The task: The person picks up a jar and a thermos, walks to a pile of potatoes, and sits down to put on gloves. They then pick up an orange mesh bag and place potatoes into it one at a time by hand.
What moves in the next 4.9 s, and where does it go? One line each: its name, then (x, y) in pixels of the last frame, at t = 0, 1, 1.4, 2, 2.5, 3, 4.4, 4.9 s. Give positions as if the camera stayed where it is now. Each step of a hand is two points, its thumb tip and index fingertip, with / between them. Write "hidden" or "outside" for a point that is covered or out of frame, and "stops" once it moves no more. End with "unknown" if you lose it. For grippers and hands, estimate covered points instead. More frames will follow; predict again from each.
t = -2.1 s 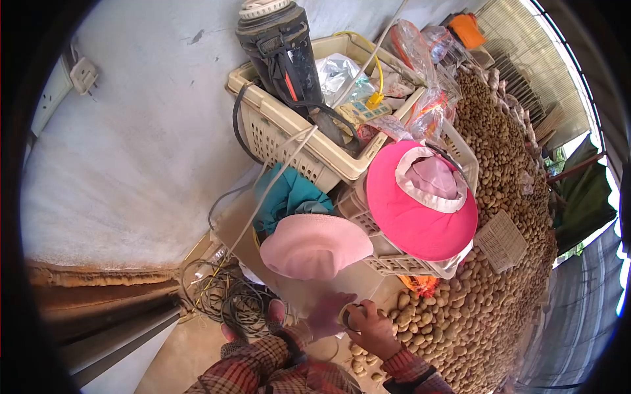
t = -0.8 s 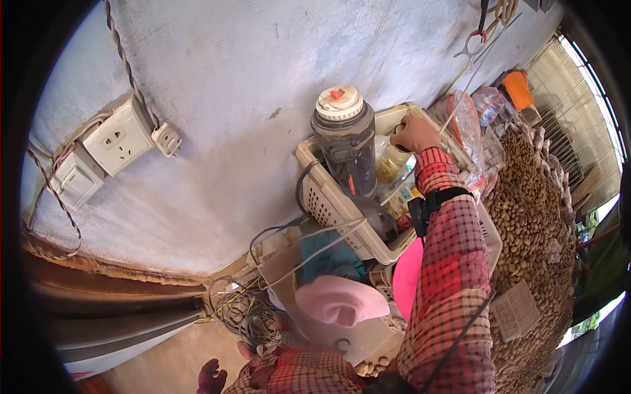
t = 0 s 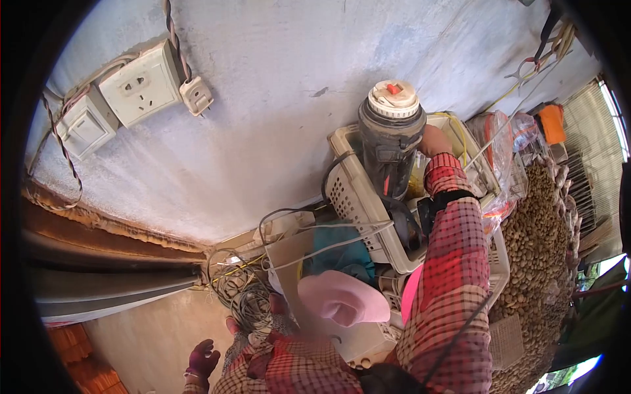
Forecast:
left hand: (217, 354)/(210, 342) (190, 390)/(191, 387) outside unknown
right hand: (415, 140)/(419, 133) (242, 382)/(240, 372) outside outside unknown

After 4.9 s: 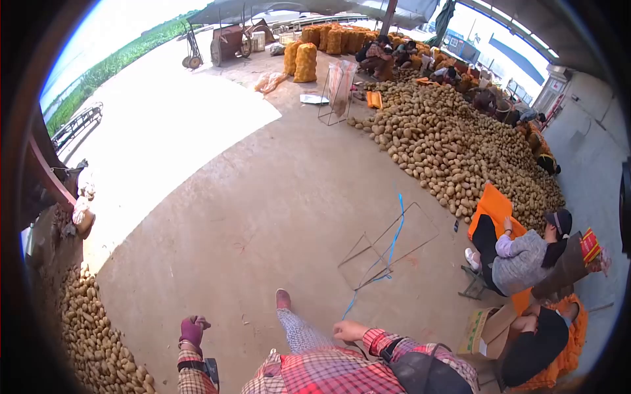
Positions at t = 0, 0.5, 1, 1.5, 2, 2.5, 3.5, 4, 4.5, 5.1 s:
purple work glove: hidden hidden hidden hidden hidden hidden (359, 94) (359, 94) (359, 94) (365, 76)
left hand: (200, 314)/(204, 318) (188, 255)/(189, 257) (219, 95)/(220, 97) (228, 103)/(228, 106) (282, 50)/(279, 52) (305, 51)/(304, 53) (349, 44)/(347, 45) (372, 68)/(371, 69) (374, 76)/(374, 79) (363, 76)/(363, 78)
right hand: (334, 336)/(335, 333) (243, 142)/(245, 144) (262, 75)/(262, 80) (291, 20)/(280, 23) (303, 54)/(303, 56) (314, 57)/(313, 58) (351, 50)/(350, 50) (367, 75)/(367, 76) (363, 96)/(363, 97) (367, 78)/(366, 79)

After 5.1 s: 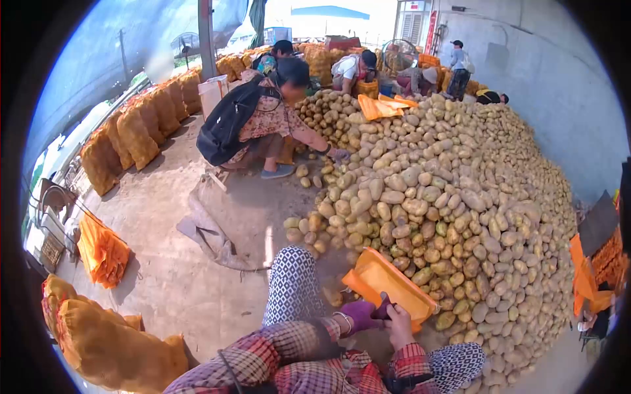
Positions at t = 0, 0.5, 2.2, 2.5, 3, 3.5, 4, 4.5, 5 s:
purple work glove: (383, 308) (374, 314) (383, 297) (386, 296) (383, 297) (396, 295) (388, 303) (387, 306) hidden
left hand: (381, 325)/(371, 317) (380, 312)/(377, 314) (394, 325)/(383, 330) (398, 318)/(389, 325) (392, 322)/(382, 330) (397, 324)/(385, 333) (391, 332)/(380, 339) (394, 337)/(381, 342) (369, 326)/(363, 328)
right hand: (390, 307)/(385, 306) (370, 319)/(370, 315) (373, 295)/(370, 291) (371, 296)/(370, 288) (368, 289)/(373, 279) (400, 284)/(394, 273) (395, 285)/(384, 280) (389, 288)/(383, 282) (391, 317)/(400, 299)

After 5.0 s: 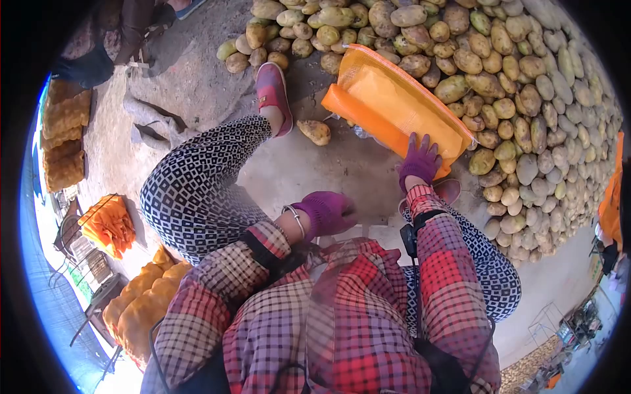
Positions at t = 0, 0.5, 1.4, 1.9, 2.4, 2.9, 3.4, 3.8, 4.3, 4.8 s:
orange mesh bag: (396, 109) (401, 120) (378, 187) (380, 180) (379, 182) (379, 181) (376, 172) (373, 164) (370, 160) (366, 180)
left hand: (355, 219)/(348, 216) (357, 202)/(362, 189) (352, 209)/(362, 204) (370, 212)/(382, 193) (368, 216)/(370, 196) (369, 194)/(367, 185) (364, 165)/(370, 156) (377, 169)/(381, 160) (383, 157)/(380, 155) (365, 174)/(359, 173)
right hand: (403, 162)/(416, 133) (447, 145)/(444, 124) (421, 187)/(414, 177) (420, 183)/(414, 171) (418, 184)/(413, 173) (413, 188)/(412, 166) (416, 179)/(415, 153) (417, 158)/(423, 128) (376, 202)/(375, 175) (378, 226)/(370, 220)

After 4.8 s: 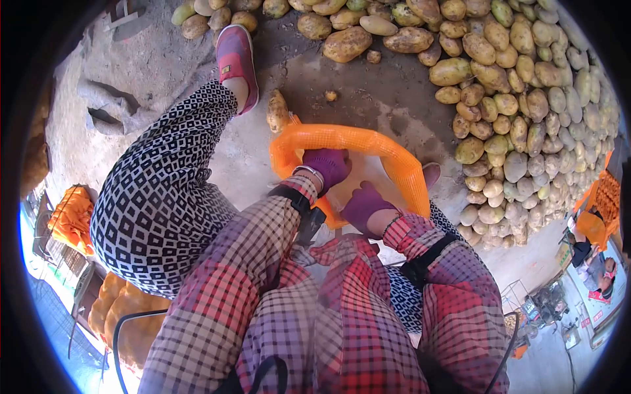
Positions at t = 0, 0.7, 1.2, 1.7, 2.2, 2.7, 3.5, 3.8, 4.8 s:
orange mesh bag: (350, 169) (345, 162) (367, 141) (369, 155) (354, 156) (357, 142) (376, 144) (389, 142) (389, 134)
tapered potato: (278, 111) (278, 111) (278, 111) (257, 110) (299, 83) (366, 155) (393, 132) stops
left hand: (348, 162)/(340, 158) (339, 155)/(333, 150) (255, 105)/(249, 103) (247, 105)/(244, 104) (332, 147)/(324, 137) (353, 123)/(342, 122) (316, 116)/(295, 101) (350, 118)/(323, 89) (339, 128)/(329, 83)
right hand: (360, 220)/(351, 212) (359, 203)/(356, 192) (268, 110)/(258, 93) (264, 118)/(266, 100) (294, 105)/(300, 81) (368, 166)/(375, 148) (403, 179)/(393, 158) (389, 184)/(377, 153) (480, 104)/(497, 100)

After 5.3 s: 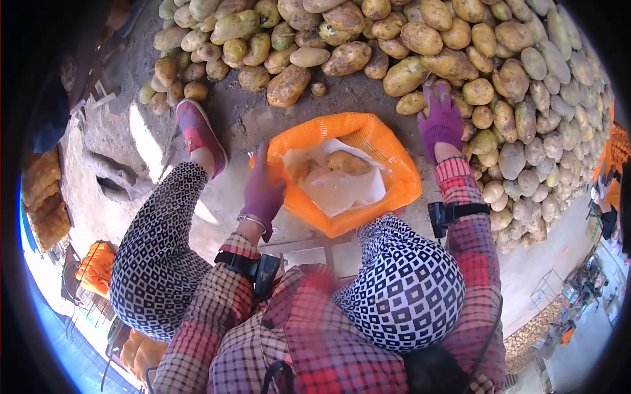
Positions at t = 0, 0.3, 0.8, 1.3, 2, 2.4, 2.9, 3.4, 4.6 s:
orange mesh bag: (341, 171) (341, 173) (343, 179) (341, 179) (343, 178) (348, 180) (343, 181) (336, 188) (336, 189)
oval brown potato: (436, 106) (435, 99) (340, 199) (340, 199) (340, 199) (340, 199) (340, 199) (327, 200) (334, 202)
small reddish potato: hidden hidden (438, 113) (426, 119) (327, 182) stops
left hand: (279, 183)/(264, 144) (281, 183)/(265, 143) (286, 180)/(278, 146) (285, 184)/(272, 144) (279, 181)/(263, 148) (294, 176)/(281, 166) (286, 190)/(274, 173) (289, 183)/(279, 172) (285, 188)/(276, 174)
right hand: (425, 110)/(429, 90) (425, 105)/(427, 84) (401, 171)/(396, 152) (421, 126)/(431, 108) (412, 181)/(419, 162) (422, 176)/(435, 153) (368, 170)/(361, 159) (318, 222)/(317, 218) (437, 127)/(424, 106)

